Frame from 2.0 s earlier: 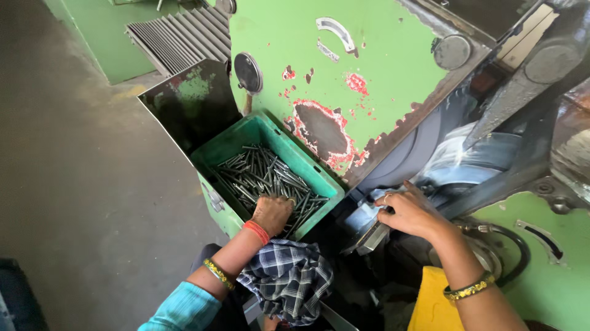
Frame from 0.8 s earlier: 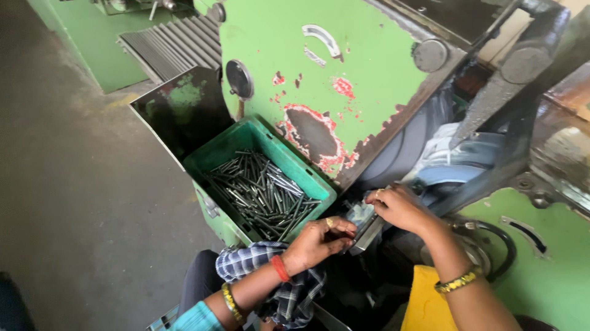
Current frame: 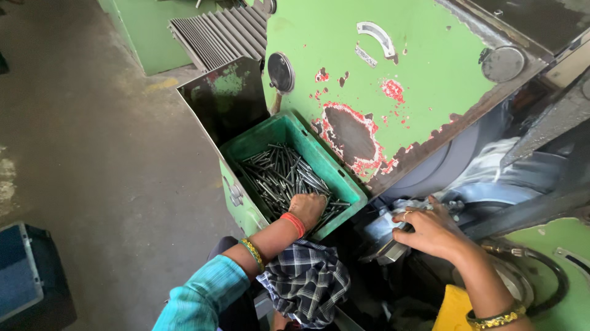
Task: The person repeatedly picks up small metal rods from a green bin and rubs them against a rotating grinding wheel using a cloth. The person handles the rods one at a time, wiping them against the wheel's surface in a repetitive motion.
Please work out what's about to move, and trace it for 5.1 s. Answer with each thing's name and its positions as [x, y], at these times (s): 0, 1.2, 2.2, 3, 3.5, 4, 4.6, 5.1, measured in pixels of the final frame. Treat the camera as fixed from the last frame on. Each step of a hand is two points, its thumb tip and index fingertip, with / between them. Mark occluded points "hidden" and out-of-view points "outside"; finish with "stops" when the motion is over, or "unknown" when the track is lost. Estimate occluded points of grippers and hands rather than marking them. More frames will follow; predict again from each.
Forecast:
small metal rod: hidden hidden [339, 204] [350, 216] [392, 237] hidden hidden hidden
left hand: [315, 208]/[317, 204] [365, 245]/[375, 234] [337, 212]/[335, 207] [345, 219]/[352, 208] [376, 252]/[387, 242] [369, 251]/[385, 230] [325, 202]/[324, 197] [335, 206]/[335, 200]
right hand: [395, 236]/[396, 222] [409, 219]/[403, 216] [397, 234]/[397, 218] [401, 224]/[399, 215] [404, 219]/[401, 213] [386, 248]/[389, 223] [398, 229]/[397, 213] [402, 224]/[399, 214]

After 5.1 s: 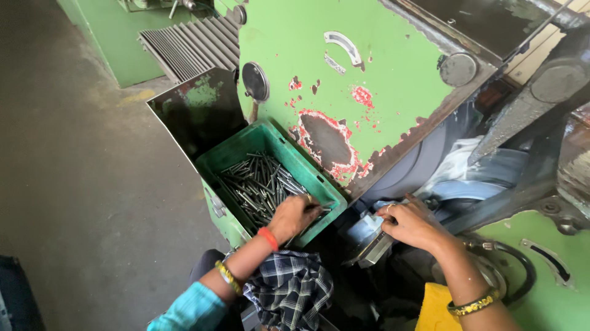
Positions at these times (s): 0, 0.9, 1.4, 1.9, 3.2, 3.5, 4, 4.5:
small metal rod: [316, 207] [376, 238] hidden hidden hidden hidden hidden hidden
small metal rod: hidden hidden hidden hidden [361, 225] [378, 231] [376, 241] hidden
left hand: [317, 211]/[317, 206] [360, 257]/[368, 241] [362, 257]/[370, 246] [326, 224]/[333, 214] [363, 213]/[363, 203] [367, 244]/[375, 229] [364, 250]/[373, 239] [330, 213]/[335, 202]
right hand: [384, 225]/[380, 215] [388, 217]/[384, 212] [377, 237]/[373, 219] [379, 235]/[375, 221] [386, 221]/[382, 216] [391, 217]/[382, 212] [385, 224]/[381, 212] [377, 242]/[377, 229]

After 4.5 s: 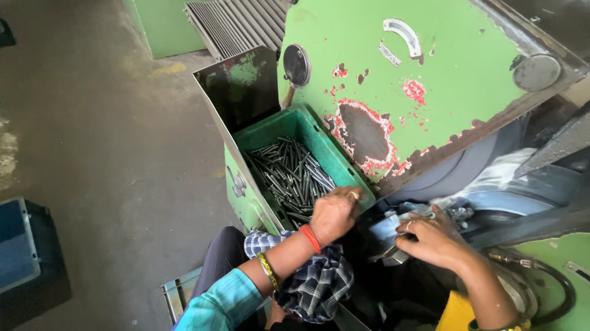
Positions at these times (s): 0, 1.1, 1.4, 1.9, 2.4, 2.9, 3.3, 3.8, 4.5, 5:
small metal rod: hidden [333, 197] [352, 204] [392, 230] hidden hidden hidden hidden hidden hidden
small metal rod: hidden hidden hidden hidden hidden hidden hidden [334, 179] [384, 240] [391, 241]
left hand: [354, 207]/[360, 197] [333, 207]/[334, 192] [352, 202]/[362, 185] [379, 230]/[378, 223] [368, 246]/[395, 222] [346, 192]/[345, 189] [327, 207]/[328, 204] [342, 179]/[348, 176] [379, 235]/[393, 223] [389, 235]/[396, 233]
right hand: [398, 243]/[398, 230] [405, 229]/[405, 223] [407, 225]/[405, 223] [412, 223]/[407, 219] [400, 228]/[404, 211] [397, 240]/[401, 222] [397, 238]/[402, 221] [400, 234]/[402, 222] [407, 226]/[404, 221] [408, 219]/[403, 214]

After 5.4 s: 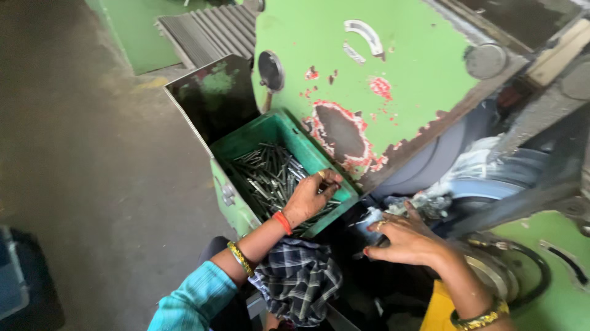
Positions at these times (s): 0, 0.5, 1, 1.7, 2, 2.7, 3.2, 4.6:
left hand: [335, 187]/[338, 179] [309, 204]/[310, 199] [301, 195]/[302, 189] [361, 242]/[372, 232] [371, 252]/[380, 241] [343, 223]/[357, 210] [305, 204]/[303, 203] [370, 251]/[375, 241]
right hand: [366, 254]/[370, 229] [382, 238]/[381, 227] [390, 226]/[390, 217] [394, 221]/[390, 215] [397, 219]/[390, 214] [381, 238]/[376, 222] [384, 231]/[380, 216] [398, 216]/[390, 214]

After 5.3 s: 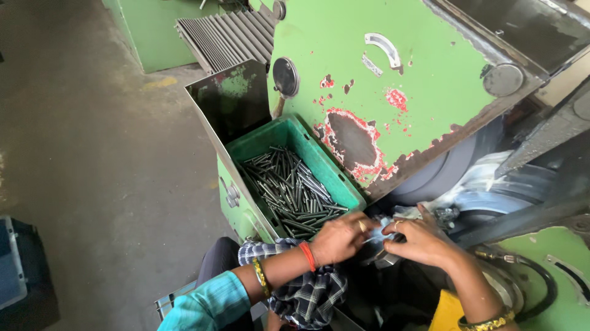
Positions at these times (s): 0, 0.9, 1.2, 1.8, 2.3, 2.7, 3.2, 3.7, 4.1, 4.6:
small metal rod: hidden hidden hidden [370, 223] [382, 238] [388, 246] hidden hidden hidden hidden
small metal rod: hidden hidden hidden hidden hidden hidden hidden hidden [342, 196] [378, 230]
left hand: [361, 237]/[377, 226] [312, 218]/[312, 216] [309, 220]/[310, 215] [366, 213]/[367, 203] [374, 244]/[375, 236] [375, 253]/[385, 246] [339, 192]/[344, 185] [321, 215]/[320, 214] [342, 207]/[346, 186] [370, 229]/[366, 221]
right hand: [386, 247]/[387, 235] [389, 240]/[388, 229] [390, 240]/[389, 228] [395, 232]/[392, 226] [402, 229]/[395, 224] [394, 236]/[388, 220] [387, 247]/[386, 229] [386, 243]/[384, 226] [393, 237]/[391, 225] [398, 231]/[394, 224]

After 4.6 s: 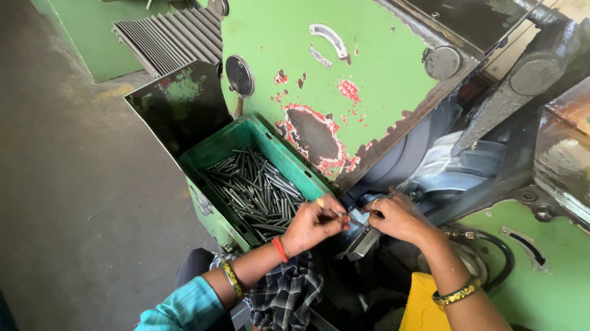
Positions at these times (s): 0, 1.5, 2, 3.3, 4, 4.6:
left hand: [342, 221]/[337, 214] [279, 189]/[277, 184] [303, 184]/[300, 181] [352, 240]/[357, 219] [291, 187]/[294, 179] [300, 206]/[300, 200]
right hand: [371, 218]/[366, 212] [363, 229]/[361, 213] [368, 219]/[366, 210] [353, 243]/[354, 217] [364, 232]/[360, 211] [366, 222]/[363, 209]

